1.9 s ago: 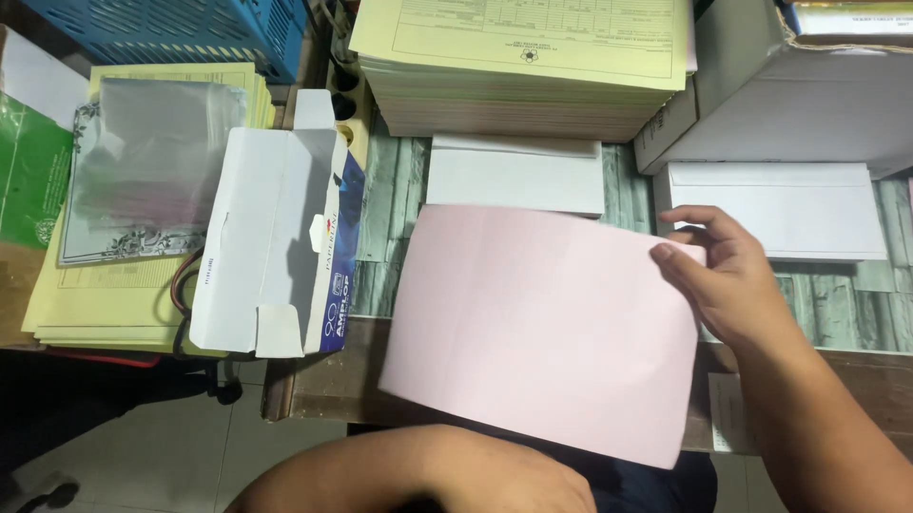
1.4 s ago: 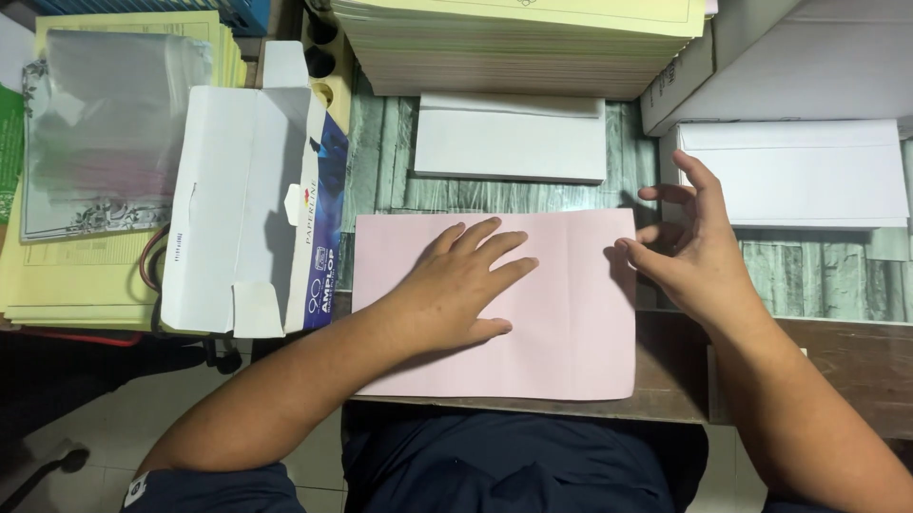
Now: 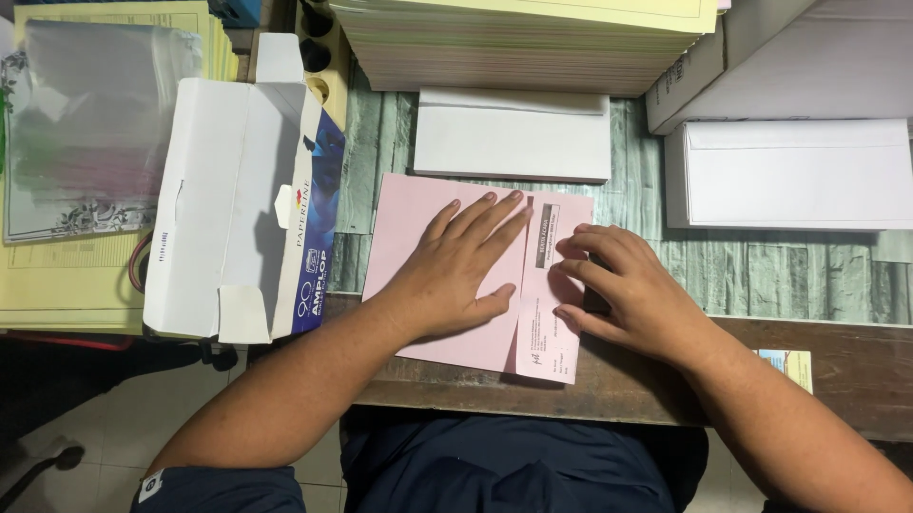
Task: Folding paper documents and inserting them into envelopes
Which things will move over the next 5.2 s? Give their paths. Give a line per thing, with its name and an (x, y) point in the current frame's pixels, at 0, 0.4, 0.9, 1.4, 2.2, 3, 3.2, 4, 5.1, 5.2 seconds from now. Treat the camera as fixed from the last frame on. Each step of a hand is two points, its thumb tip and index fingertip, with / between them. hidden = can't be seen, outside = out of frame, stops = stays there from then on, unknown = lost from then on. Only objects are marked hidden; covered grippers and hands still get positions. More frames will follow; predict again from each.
pink printed paper form: (485, 278) (485, 277) (482, 279) (479, 279) (482, 283) (527, 276) (541, 284) (519, 290) stops
left hand: (513, 294)/(528, 213) (529, 326)/(538, 232) (529, 326)/(538, 232) (530, 329)/(535, 233) (532, 320)/(533, 212) (250, 366)/(309, 200) (359, 330)/(396, 227) (515, 332)/(535, 273) (544, 337)/(536, 229) (544, 338)/(536, 229)
right hand: (558, 304)/(555, 265) (577, 270)/(569, 239) (610, 398)/(576, 363) (602, 307)/(573, 257) (580, 290)/(630, 191) (634, 307)/(654, 317) (606, 311)/(603, 307) (590, 298)/(578, 280) (593, 286)/(572, 238) (598, 277)/(573, 220)

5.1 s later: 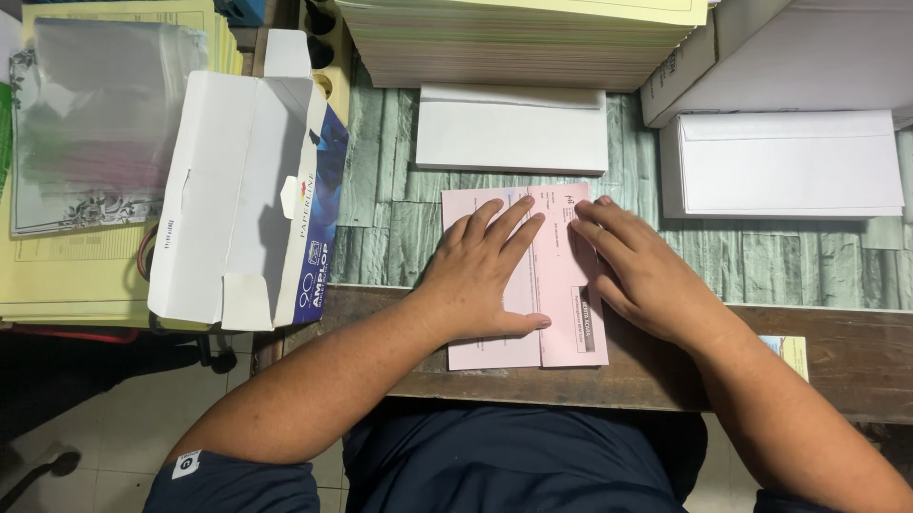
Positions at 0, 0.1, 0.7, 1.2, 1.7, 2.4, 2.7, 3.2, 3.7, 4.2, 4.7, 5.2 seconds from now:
pink printed paper form: (524, 276) (523, 277) (522, 275) (523, 275) (528, 265) (507, 258) (508, 254) (504, 264) (509, 263) (550, 268) (545, 269) (540, 274)
left hand: (546, 324)/(537, 219) (546, 325)/(537, 219) (543, 325)/(537, 220) (546, 325)/(540, 214) (547, 299)/(530, 186) (422, 163)/(453, 170) (477, 222)/(449, 183) (483, 227)/(460, 220) (465, 203)/(476, 241) (526, 279)/(531, 239) (531, 304)/(542, 240) (524, 311)/(542, 230)
right hand: (593, 274)/(572, 227) (598, 266)/(573, 211) (655, 407)/(604, 388) (586, 283)/(591, 202) (573, 271)/(575, 221) (567, 281)/(576, 280) (580, 275)/(559, 262) (556, 284)/(549, 248) (556, 283)/(550, 250) (564, 297)/(557, 254) (580, 305)/(584, 196) (598, 277)/(576, 192)

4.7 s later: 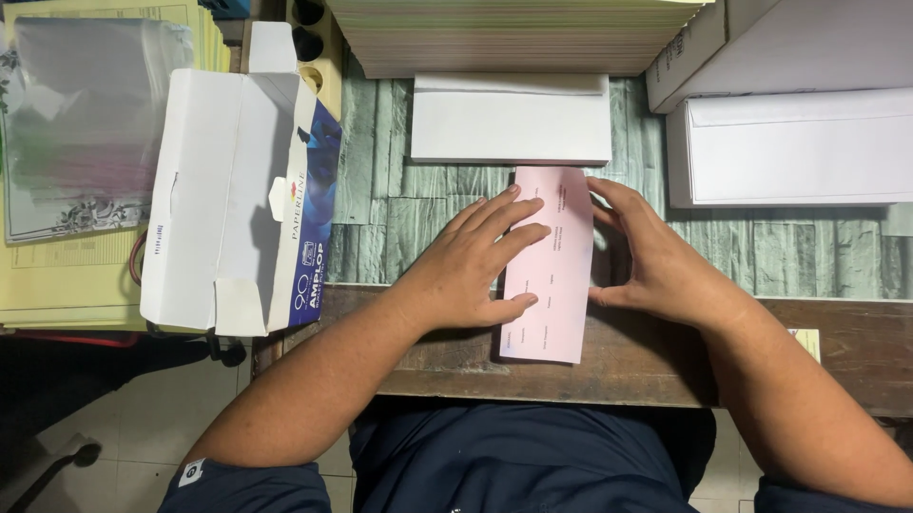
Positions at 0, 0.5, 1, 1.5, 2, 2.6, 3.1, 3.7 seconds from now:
pink printed paper form: (546, 265) (541, 270) (536, 271) (536, 273) (539, 273) (531, 262) (541, 243) (598, 250)
left hand: (532, 301)/(543, 235) (525, 308)/(543, 224) (528, 337)/(518, 195) (522, 357)/(516, 199) (527, 277)/(511, 189) (512, 249)/(485, 145) (511, 238)/(487, 142) (536, 282)/(529, 257)
right hand: (582, 301)/(586, 188) (601, 272)/(578, 184) (547, 333)/(540, 231) (549, 356)/(539, 236) (550, 296)/(544, 222) (579, 247)/(623, 160) (591, 252)/(635, 153) (601, 267)/(588, 251)

